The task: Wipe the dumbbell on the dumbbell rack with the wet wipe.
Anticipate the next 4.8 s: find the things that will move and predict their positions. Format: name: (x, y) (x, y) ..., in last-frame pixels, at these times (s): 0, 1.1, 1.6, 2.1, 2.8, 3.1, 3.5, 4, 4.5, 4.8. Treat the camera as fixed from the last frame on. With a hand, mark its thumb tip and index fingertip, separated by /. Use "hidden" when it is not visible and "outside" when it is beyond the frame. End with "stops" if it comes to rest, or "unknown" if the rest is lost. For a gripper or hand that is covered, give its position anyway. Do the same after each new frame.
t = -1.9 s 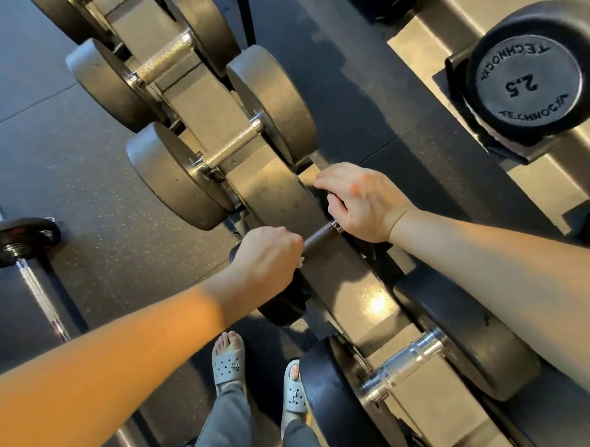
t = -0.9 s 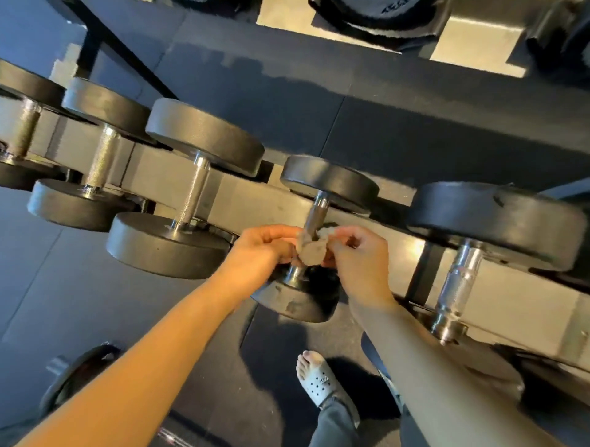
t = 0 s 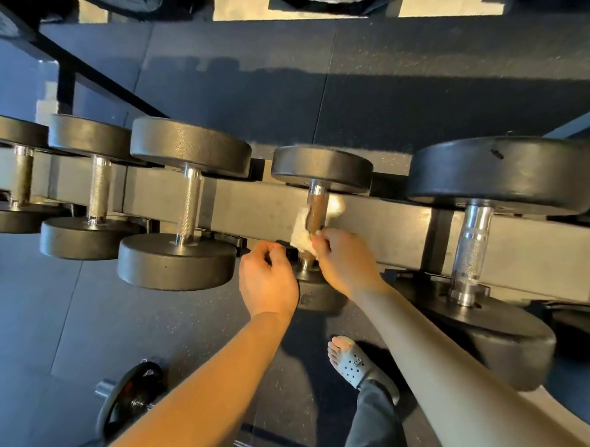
crumpled white wet wipe: (303, 232) (323, 227) (323, 255) (335, 252) (320, 258) (319, 232) (316, 232) (269, 247) (188, 254) (185, 226)
left hand: (272, 249)/(287, 257) (271, 248)/(283, 261) (271, 249)/(283, 263) (270, 248)/(283, 260) (267, 248)/(284, 259) (267, 248)/(285, 258) (270, 249)/(283, 264) (254, 243)/(265, 240) (163, 251)/(173, 246) (100, 242)/(108, 235)
right hand: (316, 237)/(316, 249) (326, 215)/(317, 229) (325, 259)/(328, 267) (334, 245)/(337, 251) (319, 262)/(322, 271) (324, 239)/(320, 237) (315, 228)/(325, 243) (254, 258)/(268, 273) (193, 247)/(184, 242) (190, 222)/(183, 225)

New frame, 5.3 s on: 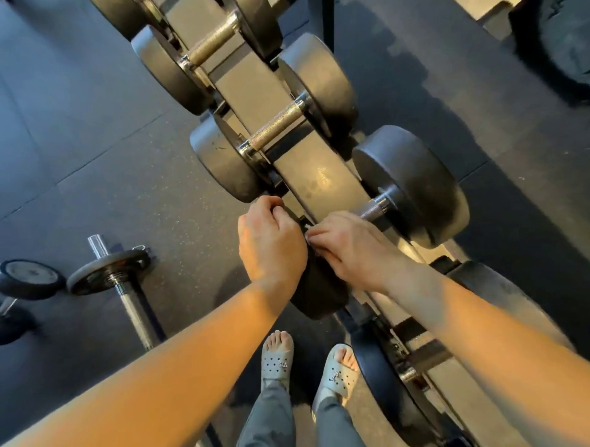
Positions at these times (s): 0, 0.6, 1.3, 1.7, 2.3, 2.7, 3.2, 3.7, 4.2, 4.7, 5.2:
crumpled white wet wipe: (310, 237) (323, 220) (327, 252) (330, 260) (369, 216) (360, 225) (344, 234) (361, 251) (364, 239) (384, 215) (386, 242)
left hand: (275, 207)/(284, 196) (275, 207)/(285, 197) (275, 209)/(289, 199) (272, 210)/(286, 199) (271, 208)/(287, 201) (273, 208)/(288, 200) (278, 208)/(295, 205) (279, 207)/(291, 204) (280, 206)/(290, 201) (279, 206)/(289, 202) (368, 222)/(376, 194)
right hand: (319, 246)/(306, 240) (331, 257)/(314, 244) (327, 257)/(327, 252) (328, 255)/(328, 245) (349, 219)/(347, 221) (362, 220)/(362, 226) (345, 228)/(343, 239) (356, 246)/(350, 253) (364, 232)/(354, 237) (386, 210)/(382, 209) (382, 244)/(376, 251)

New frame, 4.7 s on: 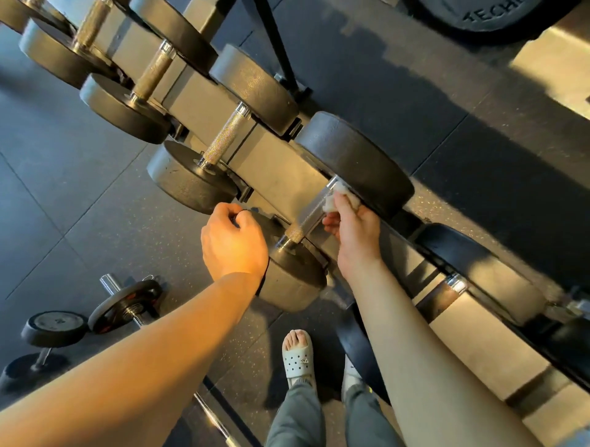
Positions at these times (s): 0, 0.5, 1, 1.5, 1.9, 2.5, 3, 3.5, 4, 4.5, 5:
crumpled white wet wipe: (339, 198) (339, 225) (329, 183) hidden hidden hidden (337, 189) (322, 182) (311, 205) (304, 207) (298, 208)
left hand: (235, 213)/(244, 207) (310, 210)/(314, 182) (327, 175)/(320, 164) (327, 182)/(342, 199) (342, 193)/(334, 178) (326, 186)/(334, 199) (331, 173)/(331, 185) (318, 190)/(310, 191) (320, 204)/(303, 201) (309, 198)/(318, 203) (297, 204)/(298, 201)
right hand: (340, 194)/(337, 193) (336, 227)/(332, 235) (353, 111)/(346, 131) (344, 110)/(339, 140) (340, 110)/(339, 136) (342, 116)/(342, 137) stops

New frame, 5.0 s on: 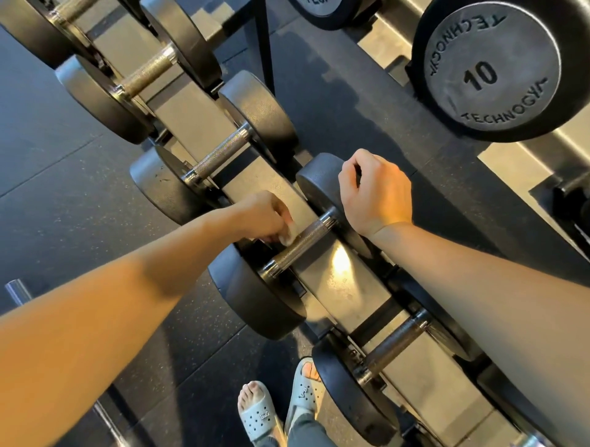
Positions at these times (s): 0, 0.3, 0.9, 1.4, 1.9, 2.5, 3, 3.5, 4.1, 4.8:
crumpled white wet wipe: (288, 235) (278, 242) (315, 231) (287, 238) (336, 240) (304, 257) (286, 266) hidden hidden (260, 207)
left hand: (287, 232)/(289, 229) (281, 237)/(281, 240) (317, 234)/(316, 226) (292, 237)/(282, 234) (257, 227)/(265, 235) (259, 240)/(264, 255) (256, 241)/(262, 249) (252, 245)/(258, 244) (252, 247)/(258, 239) (184, 193)/(194, 190)
right hand: (348, 161)/(349, 181) (348, 160)/(349, 179) (348, 160)/(349, 178) (351, 184)/(350, 183) (335, 241)/(331, 234) (302, 252)/(294, 253) (289, 269)/(287, 286) (266, 262)/(273, 265) (269, 268)/(273, 268) (259, 207)/(260, 224)

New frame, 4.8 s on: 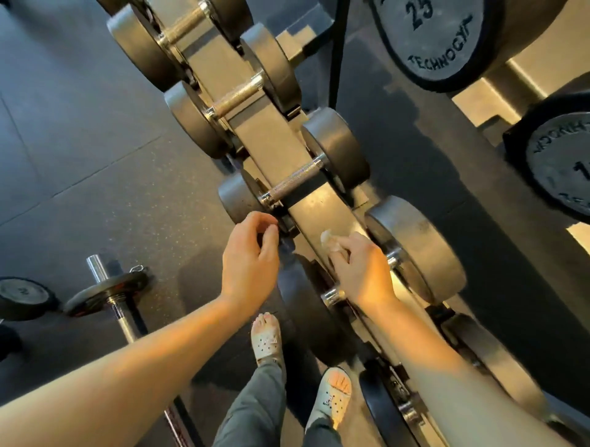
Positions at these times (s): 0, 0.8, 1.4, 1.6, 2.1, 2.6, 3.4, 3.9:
crumpled white wet wipe: (331, 241) (265, 193) (265, 192) (264, 192) (264, 190) (272, 190) (301, 181) (269, 190)
left hand: (271, 227)/(279, 224) (228, 171)/(237, 167) (233, 171)/(238, 168) (233, 172)/(238, 168) (232, 172)/(238, 167) (234, 171)/(240, 167) (238, 169)/(240, 169) (239, 172)/(239, 170)
right hand: (330, 241)/(329, 257) (266, 191)/(272, 195) (267, 198)/(269, 203) (259, 195)/(272, 204) (272, 203)/(267, 196) (272, 194)/(269, 198) (289, 174)/(288, 188) (262, 184)/(265, 201)

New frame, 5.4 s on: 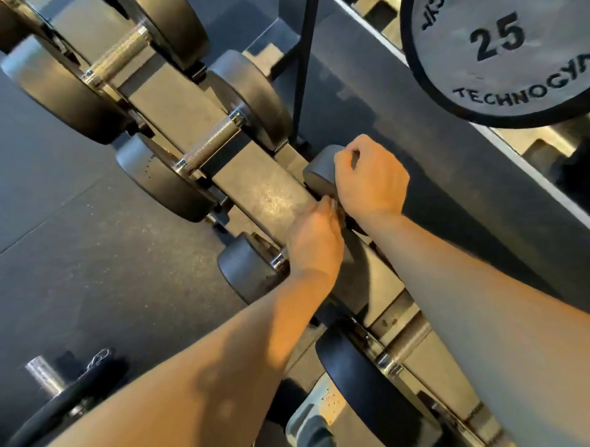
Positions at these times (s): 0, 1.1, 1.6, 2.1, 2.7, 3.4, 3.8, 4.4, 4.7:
crumpled white wet wipe: (332, 203) (279, 248) (299, 243) (318, 238) (311, 213) (290, 251) (321, 202) (328, 204) (332, 205)
left hand: (329, 210)/(334, 211) (285, 247)/(265, 256) (280, 259)/(281, 255) (301, 219)/(304, 215) (308, 221)/(310, 212) (300, 259)/(280, 251) (320, 202)/(326, 204) (321, 202)/(327, 206) (326, 230)/(331, 218)

